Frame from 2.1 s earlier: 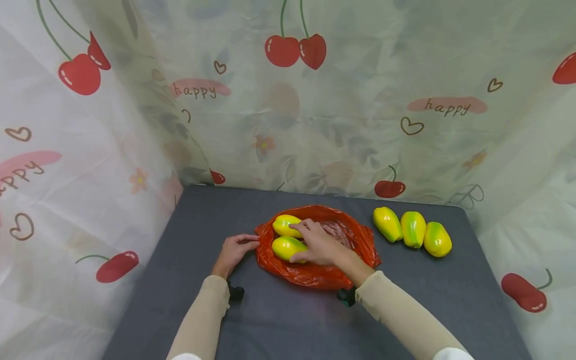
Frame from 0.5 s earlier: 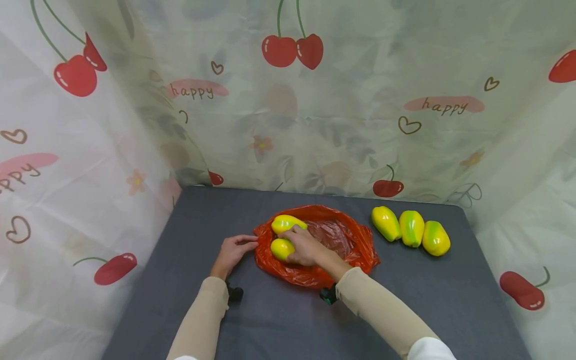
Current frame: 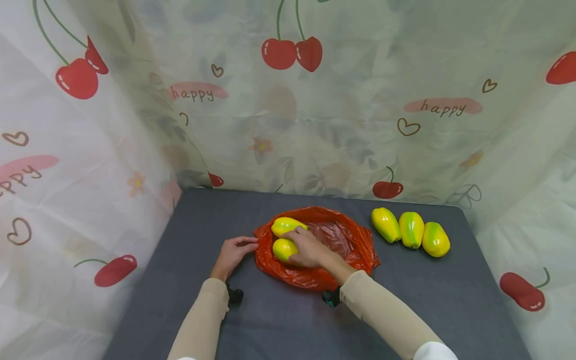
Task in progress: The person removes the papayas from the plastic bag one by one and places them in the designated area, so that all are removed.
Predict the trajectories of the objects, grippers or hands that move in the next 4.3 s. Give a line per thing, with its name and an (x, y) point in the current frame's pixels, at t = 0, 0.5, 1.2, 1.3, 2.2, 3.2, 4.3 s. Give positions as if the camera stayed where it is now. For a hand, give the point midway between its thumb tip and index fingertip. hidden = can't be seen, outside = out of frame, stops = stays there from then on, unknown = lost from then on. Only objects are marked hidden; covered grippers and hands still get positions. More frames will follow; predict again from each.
yellow-green papaya: (289, 252) (294, 250) (307, 244) (310, 245) (338, 238) (372, 241) (393, 257)
right hand: (284, 246) (290, 243) (303, 234) (305, 235) (335, 228) (369, 228) (390, 244)

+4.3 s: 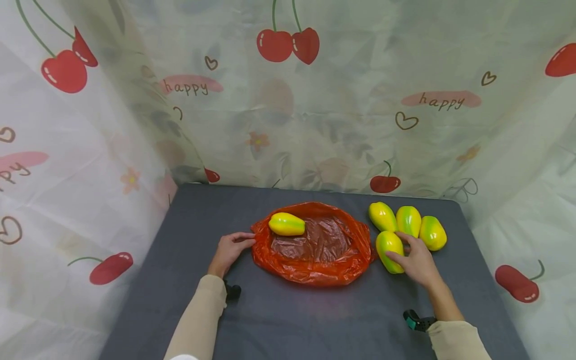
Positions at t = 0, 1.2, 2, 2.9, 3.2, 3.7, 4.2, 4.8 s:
right hand: (387, 239) (389, 244) (385, 237) (363, 232) (356, 230) (346, 224) (329, 221) (311, 219)

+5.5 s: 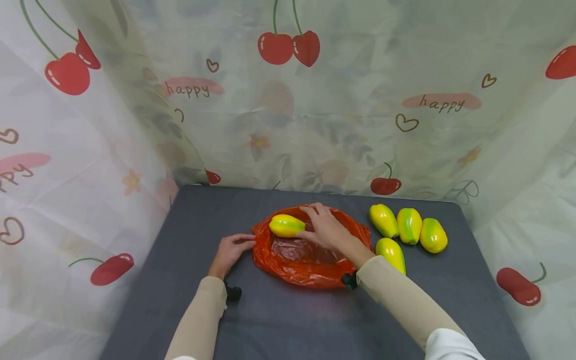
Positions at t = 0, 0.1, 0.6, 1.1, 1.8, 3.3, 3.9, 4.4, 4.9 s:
yellow-green papaya: (287, 226) (287, 226) (287, 226) (286, 225) (285, 225) (297, 226) (315, 232) (342, 233) (369, 230)
right hand: (298, 219) (297, 219) (289, 220) (284, 221) (284, 222) (296, 222) (314, 228) (339, 228) (367, 225)

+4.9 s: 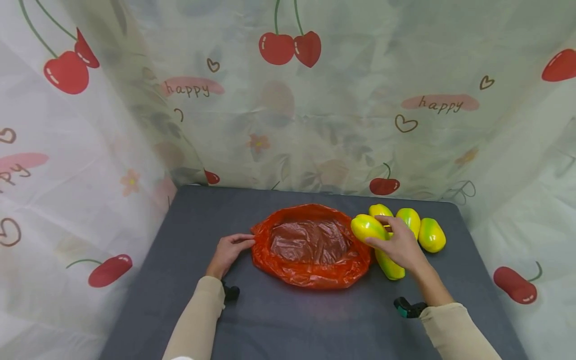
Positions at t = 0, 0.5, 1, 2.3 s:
yellow-green papaya: (369, 230) (399, 235) (417, 245) (414, 259)
right hand: (367, 225) (396, 228) (416, 237) (412, 250)

